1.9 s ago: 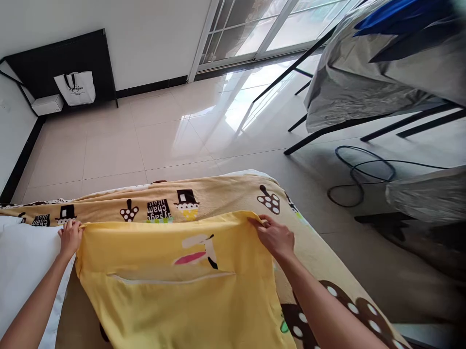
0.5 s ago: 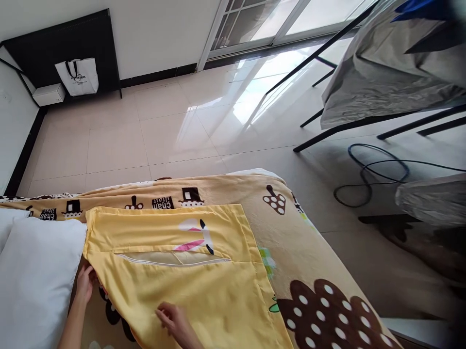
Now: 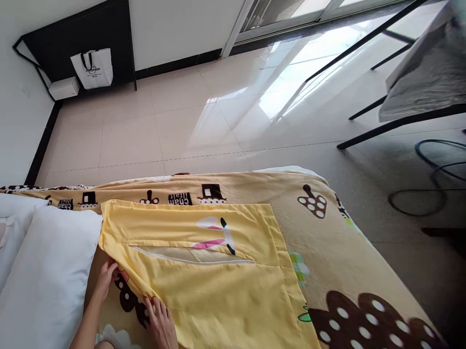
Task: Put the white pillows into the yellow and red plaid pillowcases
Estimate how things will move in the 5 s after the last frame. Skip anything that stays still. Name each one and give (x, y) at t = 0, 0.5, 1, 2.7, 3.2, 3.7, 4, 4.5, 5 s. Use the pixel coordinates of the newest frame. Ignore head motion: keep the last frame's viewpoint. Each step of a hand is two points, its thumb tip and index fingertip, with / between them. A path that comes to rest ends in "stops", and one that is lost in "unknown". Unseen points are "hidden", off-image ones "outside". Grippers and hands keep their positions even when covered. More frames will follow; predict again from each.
yellow pillowcase: (208, 281) (208, 280) (211, 280) (197, 285) (195, 282) (193, 271) (186, 269) stops
left hand: (117, 261)/(117, 258) (116, 281)/(113, 282) (115, 283)/(115, 282) (99, 263)/(98, 248) (110, 213)/(104, 205) (98, 196)/(98, 196) (132, 203)/(130, 193) (122, 205)/(117, 195) (149, 222)/(147, 209)
right hand: (152, 314)/(142, 296) (161, 324)/(154, 323) (123, 282)/(126, 284) unknown

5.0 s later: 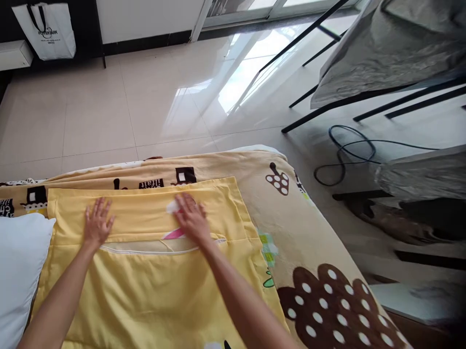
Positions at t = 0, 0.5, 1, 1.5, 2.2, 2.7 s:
left hand: (115, 217)/(112, 201) (115, 262)/(113, 241) (69, 311)/(60, 294) (61, 316)/(63, 292) (138, 257)/(141, 257) (146, 246)/(153, 236)
right hand: (175, 212)/(176, 197) (135, 274)/(130, 254) (252, 330)/(267, 309) unknown

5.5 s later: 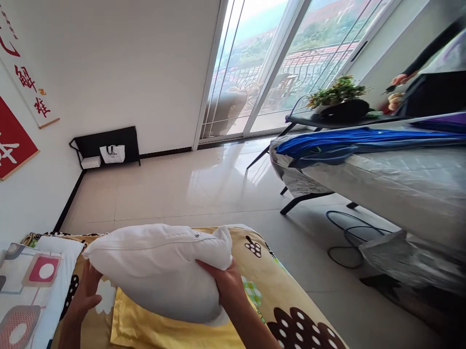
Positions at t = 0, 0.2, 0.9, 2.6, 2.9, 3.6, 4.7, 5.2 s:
yellow pillowcase: (171, 328) (171, 328) (171, 328) (171, 328) (180, 264) (172, 270) (170, 278) (172, 269)
white pillow: (164, 271) (183, 284) (184, 313) (244, 292) (244, 300) (230, 296) (233, 300) (226, 295)
right hand: (196, 256)/(195, 248) (208, 272)/(210, 261) (150, 315)/(155, 267) (176, 282)/(171, 281) (178, 277)/(172, 277) (161, 275)/(157, 274) (158, 283)/(156, 284) (162, 287)/(157, 273)

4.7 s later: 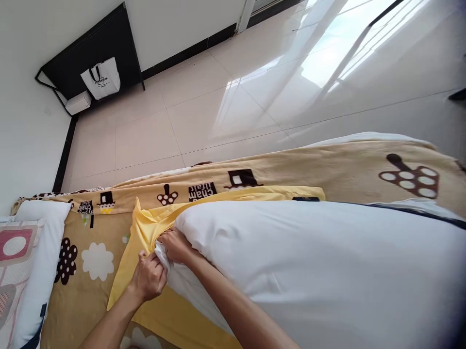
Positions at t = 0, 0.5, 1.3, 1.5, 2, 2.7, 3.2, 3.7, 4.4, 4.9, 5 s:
yellow pillowcase: (160, 296) (159, 290) (148, 291) (137, 274) (159, 284) (199, 331) hidden hidden hidden (285, 334) hidden
white pillow: (313, 276) (302, 274) (310, 272) (309, 271) (331, 283) (359, 301) (373, 310) (370, 309) (371, 306) (369, 308) (364, 304)
left hand: (164, 271)/(163, 274) (166, 265)/(171, 255) (168, 279)/(166, 283) (173, 295)/(174, 291) (167, 286)/(171, 290) (165, 243)/(166, 238) (167, 242)/(163, 248) (166, 245)/(164, 252) (169, 239)/(175, 235) (163, 238)/(165, 239) (169, 239)/(166, 239)
right hand: (161, 249)/(158, 250) (165, 260)/(157, 240) (174, 247)/(168, 242) (173, 245)/(168, 243) (164, 262)/(163, 263) (185, 250)/(183, 231) (174, 252)/(174, 253) (169, 262)/(171, 263) (184, 240)/(189, 220) (182, 254)/(176, 244) (181, 249)/(179, 246)

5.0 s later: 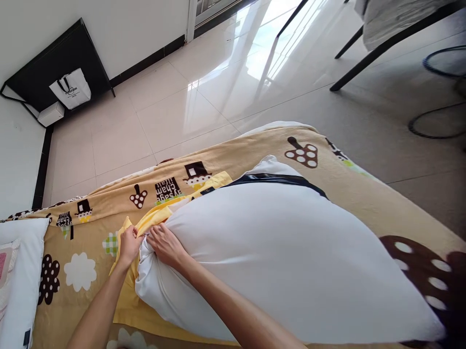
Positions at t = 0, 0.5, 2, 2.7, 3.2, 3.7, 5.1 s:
yellow pillowcase: (130, 276) (128, 262) (136, 281) (121, 254) (127, 260) (129, 255) (127, 253)
white pillow: (277, 257) (289, 259) (286, 254) (275, 247) (287, 250) hidden (244, 268)
left hand: (142, 235)/(139, 235) (157, 230)/(156, 236) (135, 229)/(134, 224) (144, 261)/(145, 275) (155, 264)/(162, 280) (160, 290)/(166, 310) (172, 225)/(178, 222)
right hand: (151, 243)/(151, 240) (147, 236)/(139, 231) (169, 269)/(153, 254) (155, 244)/(143, 233) (145, 245)/(144, 245) unknown

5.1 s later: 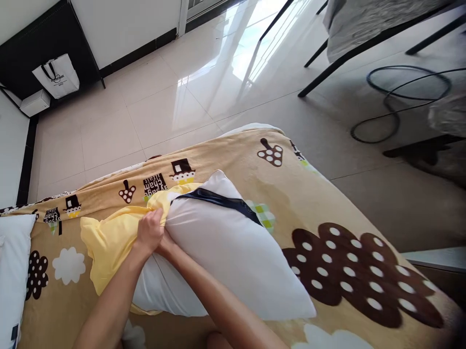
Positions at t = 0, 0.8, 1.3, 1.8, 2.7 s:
yellow pillowcase: (116, 247) (107, 247) (114, 247) (107, 240) (102, 236)
white pillow: (218, 254) (212, 250) (208, 248) (202, 247) (194, 246)
left hand: (159, 220)/(164, 216) (130, 221)/(134, 212) (95, 224)/(91, 225) (81, 216)/(83, 222) (73, 226)/(79, 224)

